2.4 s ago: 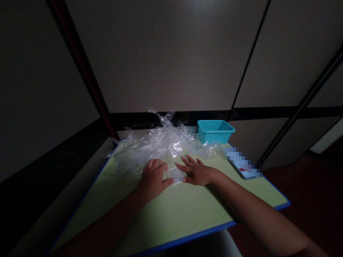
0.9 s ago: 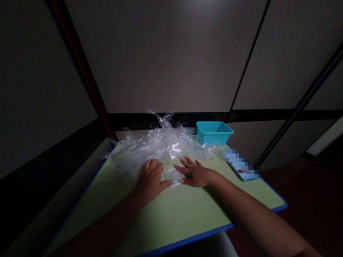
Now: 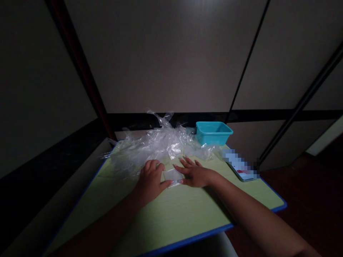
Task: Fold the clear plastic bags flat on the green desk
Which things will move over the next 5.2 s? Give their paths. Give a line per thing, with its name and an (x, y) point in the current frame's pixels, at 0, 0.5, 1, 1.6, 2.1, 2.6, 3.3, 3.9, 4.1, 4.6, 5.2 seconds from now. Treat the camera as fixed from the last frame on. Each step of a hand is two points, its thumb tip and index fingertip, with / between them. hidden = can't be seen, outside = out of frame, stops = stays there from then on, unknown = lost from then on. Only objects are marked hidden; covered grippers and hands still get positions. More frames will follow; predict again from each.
left hand: (169, 181)/(165, 172) (169, 180)/(166, 170) (168, 183)/(165, 174) (169, 176)/(169, 164) (166, 180)/(167, 170) (167, 182)/(165, 174) (166, 183)/(164, 175) (169, 181)/(167, 176) (169, 183)/(168, 176) (169, 184)/(165, 175) (168, 184)/(162, 175)

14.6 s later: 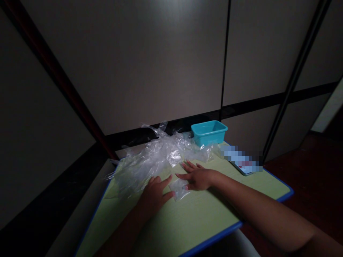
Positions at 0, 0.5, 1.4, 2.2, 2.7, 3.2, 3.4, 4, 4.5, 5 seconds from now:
left hand: (173, 193)/(172, 177) (173, 191)/(173, 171) (175, 195)/(172, 173) (171, 184)/(164, 193) (175, 192)/(172, 172) (175, 195)/(173, 172) (178, 196)/(179, 173) (174, 198)/(173, 188) stops

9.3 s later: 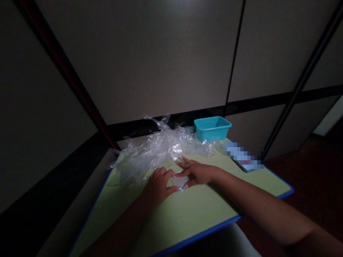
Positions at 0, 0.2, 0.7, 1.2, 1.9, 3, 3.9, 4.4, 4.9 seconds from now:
left hand: (177, 189)/(174, 180) (177, 190)/(172, 179) (176, 191)/(171, 179) (176, 191)/(171, 179) (176, 190)/(169, 179) (175, 189)/(169, 178) (174, 186)/(171, 178) (166, 168)/(164, 170) (163, 166)/(165, 166)
right hand: (186, 191)/(175, 175) (188, 191)/(176, 173) (189, 184)/(179, 168) (187, 187)/(176, 174) (190, 185)/(180, 169) (190, 187)/(178, 170) (184, 186)/(175, 171) (177, 181)/(172, 161) (167, 201)/(158, 180)

